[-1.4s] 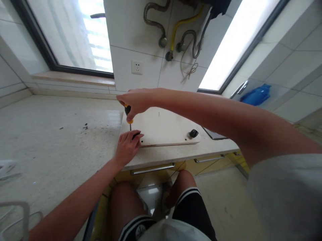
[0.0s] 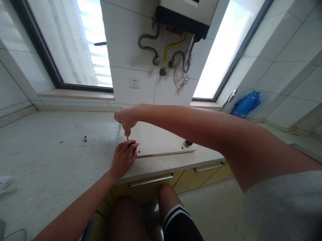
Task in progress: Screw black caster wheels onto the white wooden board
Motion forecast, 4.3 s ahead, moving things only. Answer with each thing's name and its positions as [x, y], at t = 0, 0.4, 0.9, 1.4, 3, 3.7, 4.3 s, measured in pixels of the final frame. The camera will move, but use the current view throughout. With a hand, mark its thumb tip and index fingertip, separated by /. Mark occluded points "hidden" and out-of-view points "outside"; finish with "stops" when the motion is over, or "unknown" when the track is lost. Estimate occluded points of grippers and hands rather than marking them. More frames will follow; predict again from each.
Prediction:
yellow and black screwdriver: [127, 133] [130, 130] [195, 116] [204, 132] [195, 134] [199, 148] [201, 167]
black caster wheel: [132, 147] [132, 145] [132, 147] [131, 149] [109, 160] stops
left hand: [135, 148]/[138, 144] [135, 148]/[138, 143] [135, 148]/[135, 140] [134, 149]/[135, 143] [79, 134]/[68, 143] [136, 125]/[130, 123] [180, 150]/[176, 143]
right hand: [127, 137]/[127, 127] [129, 131]/[126, 122] [196, 118]/[196, 120] [205, 133]/[203, 135] [197, 134]/[194, 138] [202, 150]/[198, 151] [206, 173]/[204, 169]

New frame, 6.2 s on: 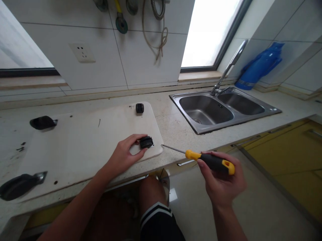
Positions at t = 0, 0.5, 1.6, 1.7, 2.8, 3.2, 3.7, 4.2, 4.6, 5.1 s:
yellow and black screwdriver: [193, 155] [182, 149] [160, 138] [158, 135] [154, 137] [154, 136] [154, 140] [153, 142] [154, 141] [155, 139]
small black screw: [163, 145] [154, 144] [147, 156] hidden hidden hidden hidden hidden hidden hidden
right hand: [197, 159]/[213, 154] [185, 154]/[198, 146] [155, 126]/[173, 123] [151, 126]/[168, 119] [146, 136]/[151, 118] [151, 139]/[148, 120] [147, 136]/[150, 118] [142, 135]/[153, 120] [153, 144]/[151, 126] [144, 133]/[161, 118]

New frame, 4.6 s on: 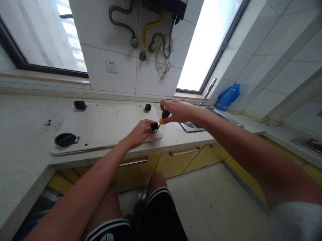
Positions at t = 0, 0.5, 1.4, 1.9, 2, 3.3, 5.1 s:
yellow and black screwdriver: [162, 120] [162, 120] [162, 121] [163, 121] [163, 120] [163, 120] [167, 110]
left hand: [150, 130]/[157, 124] [150, 130]/[156, 123] [150, 129]/[155, 121] [153, 129]/[155, 121] [153, 129]/[155, 121] [152, 129]/[155, 122] [41, 120]/[39, 121]
right hand: [161, 122]/[161, 112] [158, 113]/[166, 109] [155, 113]/[161, 108] [159, 116]/[162, 111] [158, 117]/[162, 109] [159, 120]/[161, 111] [174, 106]/[172, 110]

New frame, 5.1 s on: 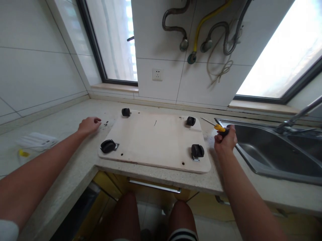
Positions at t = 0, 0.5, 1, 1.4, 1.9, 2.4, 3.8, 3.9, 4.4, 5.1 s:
yellow and black screwdriver: [219, 128] [219, 129] [220, 129] [228, 126] [206, 236] outside outside outside [278, 230] [233, 177]
small black screw: hidden hidden hidden hidden [154, 183] [171, 213] [190, 162] [208, 168] [210, 172] [195, 158]
left hand: [102, 122]/[101, 122] [104, 124]/[105, 126] [107, 119]/[101, 122] [104, 107]/[104, 108] [165, 186]/[161, 169] unknown
right hand: [233, 125]/[228, 129] [233, 124]/[228, 130] [234, 125]/[229, 131] [246, 126]/[236, 132] outside outside outside outside outside [249, 184]/[280, 180]

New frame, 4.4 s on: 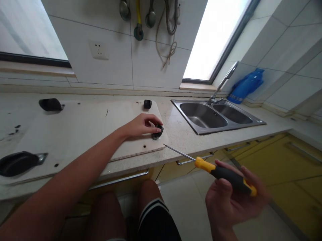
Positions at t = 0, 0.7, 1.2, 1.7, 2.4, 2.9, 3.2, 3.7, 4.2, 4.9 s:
yellow and black screwdriver: [205, 165] [180, 142] [176, 141] [161, 126] [159, 124] [161, 123] [159, 125] [156, 125] [163, 124] [160, 126]
small black screw: [165, 145] [151, 137] [149, 137] [144, 136] hidden hidden hidden hidden hidden hidden
right hand: [216, 172]/[245, 167] [189, 142]/[205, 132] [184, 142]/[199, 126] [163, 129]/[165, 112] [153, 123]/[168, 111] [157, 116]/[169, 107] [156, 119]/[169, 111] [154, 124]/[165, 116] [160, 126]/[168, 116] [159, 123]/[167, 113]

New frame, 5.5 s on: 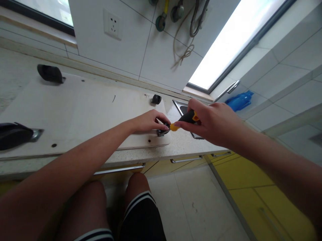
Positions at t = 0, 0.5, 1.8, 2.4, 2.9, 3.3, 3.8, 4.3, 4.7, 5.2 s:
yellow and black screwdriver: [176, 125] [175, 124] [175, 124] [176, 123] [173, 123] [179, 127] [183, 129] [187, 130] [185, 128] [184, 132]
right hand: [177, 124]/[187, 115] [178, 122]/[185, 115] [177, 128]/[179, 116] [177, 127]/[177, 112] [170, 125]/[177, 113] [177, 120]/[188, 121] unknown

